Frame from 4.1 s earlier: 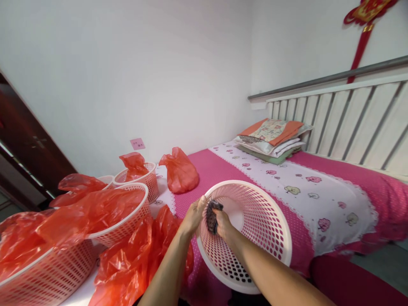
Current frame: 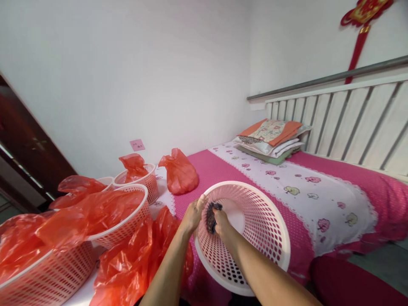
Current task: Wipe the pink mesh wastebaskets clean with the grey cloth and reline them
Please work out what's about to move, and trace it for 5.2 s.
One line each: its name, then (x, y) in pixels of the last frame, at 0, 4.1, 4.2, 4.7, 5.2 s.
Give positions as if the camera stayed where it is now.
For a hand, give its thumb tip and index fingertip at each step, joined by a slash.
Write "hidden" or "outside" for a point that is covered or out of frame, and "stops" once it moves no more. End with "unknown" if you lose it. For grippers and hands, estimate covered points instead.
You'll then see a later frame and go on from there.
pink mesh wastebasket: (239, 233) (233, 232) (233, 230) (232, 224) (231, 235)
grey cloth: (212, 218) (204, 231) (205, 244) (244, 261) (240, 249)
right hand: (210, 203)/(210, 206) (206, 218)/(201, 220) (205, 230)/(202, 232) (240, 224)/(238, 228) (240, 221)/(236, 225)

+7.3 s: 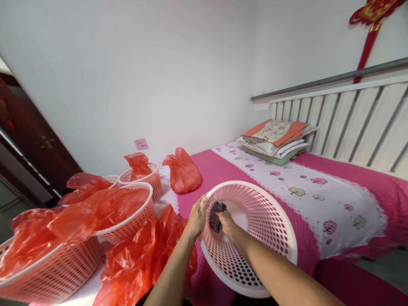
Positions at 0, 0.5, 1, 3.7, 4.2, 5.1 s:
grey cloth: hidden hidden (215, 219) (217, 210) (216, 209) (227, 229)
left hand: (208, 194)/(216, 198) (208, 194)/(216, 203) (205, 192)/(216, 204) (208, 194)/(214, 190) (207, 193)/(211, 189) (206, 193)/(209, 189)

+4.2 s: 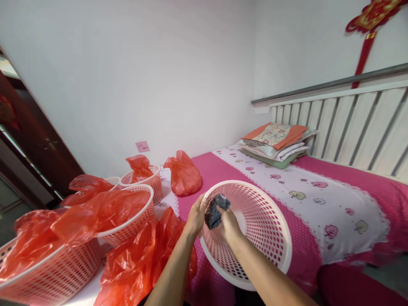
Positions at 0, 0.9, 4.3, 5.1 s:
grey cloth: (216, 212) (227, 232) (216, 221) (231, 215)
left hand: (208, 196)/(212, 192) (207, 196)/(209, 191) (209, 196)/(218, 198) (209, 196)/(214, 191)
right hand: (215, 204)/(214, 202) (228, 218)/(225, 219) (214, 212)/(212, 211) (229, 210)/(231, 211)

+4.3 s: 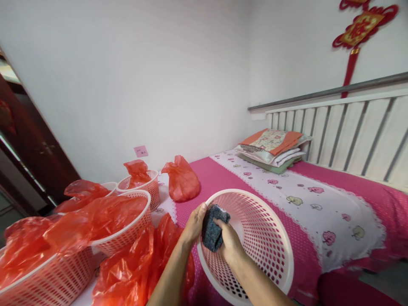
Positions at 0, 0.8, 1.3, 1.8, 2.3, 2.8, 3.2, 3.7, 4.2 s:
grey cloth: (214, 228) (230, 221) (215, 219) (214, 217) (212, 222) (237, 247) (267, 199) (206, 202) (214, 197)
left hand: (207, 202)/(217, 204) (207, 202)/(212, 197) (206, 203)/(213, 201) (206, 202)/(214, 202) (205, 202)/(212, 207) (207, 204)/(213, 202) (210, 214)/(212, 208) (207, 210)/(206, 200) (209, 216)/(212, 211)
right hand: (212, 218)/(210, 218) (227, 216)/(229, 217) (215, 209)/(215, 211) (214, 210)/(214, 209) (209, 218)/(207, 215) (234, 228)/(230, 227) (263, 194)/(261, 192) (206, 217)/(191, 203) (217, 200)/(204, 191)

